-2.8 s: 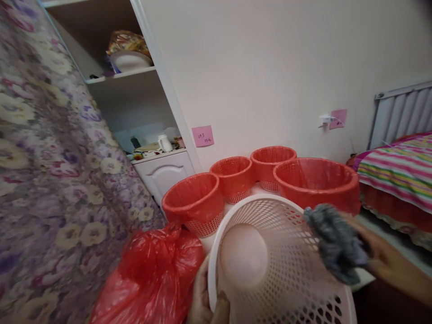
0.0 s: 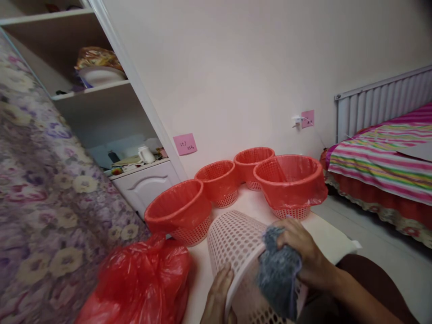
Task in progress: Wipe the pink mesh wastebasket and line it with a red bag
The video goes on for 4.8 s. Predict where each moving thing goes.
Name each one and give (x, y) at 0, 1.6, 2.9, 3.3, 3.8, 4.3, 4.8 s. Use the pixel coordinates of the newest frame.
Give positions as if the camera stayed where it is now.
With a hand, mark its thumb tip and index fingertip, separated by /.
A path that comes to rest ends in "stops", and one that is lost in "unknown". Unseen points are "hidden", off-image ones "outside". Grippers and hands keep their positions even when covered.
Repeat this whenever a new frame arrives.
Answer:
gray cleaning cloth: (279, 272) (297, 254) (280, 266) (295, 256) (293, 261) (290, 266) (304, 280)
left hand: (227, 303)/(231, 276) (213, 297)/(213, 268) (218, 283)/(226, 260) (216, 284)/(217, 260) (227, 287)/(231, 263) (221, 287)/(227, 260) (229, 290)/(236, 263)
right hand: (277, 251)/(278, 252) (295, 243)/(296, 243) (279, 256)/(282, 251) (294, 251)/(297, 249) (290, 257)/(295, 253) (289, 252)/(291, 246) (306, 283)/(308, 269)

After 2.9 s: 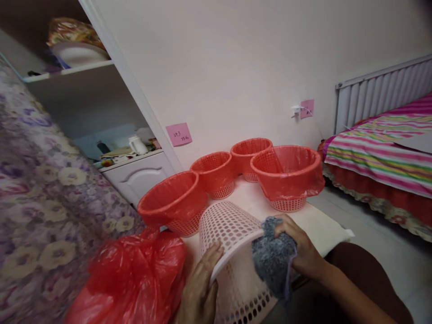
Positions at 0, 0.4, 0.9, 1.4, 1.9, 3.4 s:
gray cleaning cloth: (275, 257) (290, 247) (288, 252) (285, 257) (297, 268) (282, 277)
left hand: (212, 276)/(220, 253) (209, 277)/(210, 253) (220, 280)/(225, 256) (214, 280)/(221, 254) (223, 283)/(231, 256) (226, 294)/(222, 265)
right hand: (275, 247)/(277, 243) (289, 242)/(292, 240) (285, 248)/(290, 244) (284, 243)/(286, 238) (299, 271)/(301, 258) (291, 262)/(280, 287)

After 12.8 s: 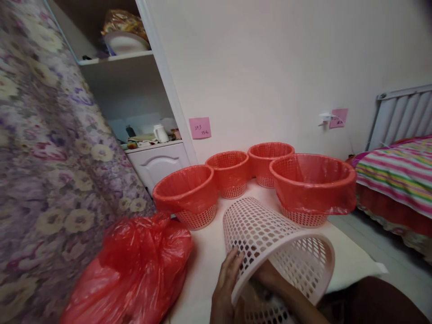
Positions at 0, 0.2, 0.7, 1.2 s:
gray cleaning cloth: (262, 290) (263, 313) (260, 298) (257, 284)
left hand: (244, 295)/(242, 259) (234, 287)/(241, 256) (242, 285)/(240, 253) (235, 278)/(239, 250)
right hand: (241, 268)/(238, 258) outside unknown

